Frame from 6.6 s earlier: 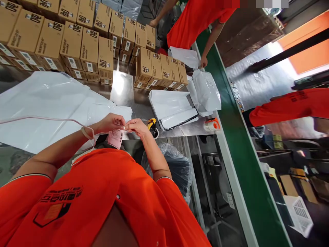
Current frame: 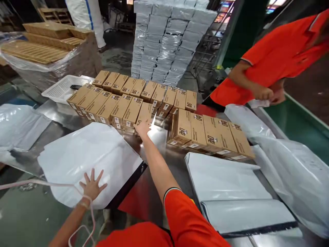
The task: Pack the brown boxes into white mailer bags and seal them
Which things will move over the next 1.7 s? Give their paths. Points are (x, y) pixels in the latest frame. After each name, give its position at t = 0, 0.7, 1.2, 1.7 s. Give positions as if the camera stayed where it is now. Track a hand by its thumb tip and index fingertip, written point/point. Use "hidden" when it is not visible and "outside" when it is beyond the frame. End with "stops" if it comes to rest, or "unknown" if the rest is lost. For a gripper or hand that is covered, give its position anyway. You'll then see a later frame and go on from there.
brown cardboard box: (144, 116) (170, 158) (160, 179) (142, 185)
white mailer bag: (95, 163) (95, 163) (89, 160) (85, 164)
left hand: (108, 181)/(102, 172) (104, 175)/(100, 165) (106, 192)/(106, 188) (107, 193)/(108, 192)
right hand: (134, 125)/(147, 119) (181, 175)/(176, 170) (154, 197)/(167, 185) (139, 199)/(151, 178)

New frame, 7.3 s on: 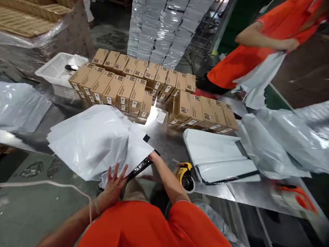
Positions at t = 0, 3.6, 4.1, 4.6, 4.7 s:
white mailer bag: (103, 143) (112, 148) stops
left hand: (124, 183)/(127, 180) (109, 177)/(110, 183) (112, 195)/(110, 199) (107, 208)/(105, 211) (106, 208)/(104, 211)
right hand: (134, 148)/(136, 151) (160, 149)/(157, 149) (161, 151)/(158, 152) (158, 152)/(158, 147) (157, 153)/(157, 147)

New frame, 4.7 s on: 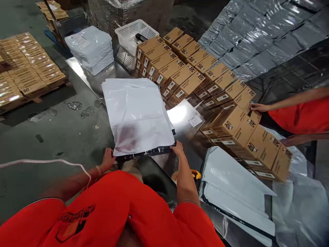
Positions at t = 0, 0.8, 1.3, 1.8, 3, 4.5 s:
white mailer bag: (139, 119) (139, 121) (140, 126) (137, 124) (140, 98) (158, 136)
left hand: (115, 155)/(114, 155) (110, 129)/(109, 133) (114, 134)/(117, 135) (110, 129)/(113, 130) unknown
right hand: (173, 147)/(176, 142) (176, 148)/(174, 148) (172, 121)/(168, 114) (168, 122)/(160, 121) (170, 110)/(168, 113) (175, 169)/(174, 172)

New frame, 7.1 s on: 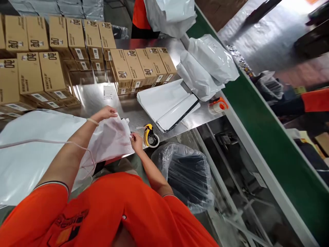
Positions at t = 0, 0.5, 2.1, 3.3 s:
white mailer bag: (107, 139) (112, 136) (93, 143) (101, 141)
left hand: (119, 117)/(114, 117) (122, 112)/(123, 112) (68, 172)/(64, 174) unknown
right hand: (130, 138)/(131, 138) (133, 123)/(135, 125) (100, 133)/(102, 129) (108, 135)/(110, 127)

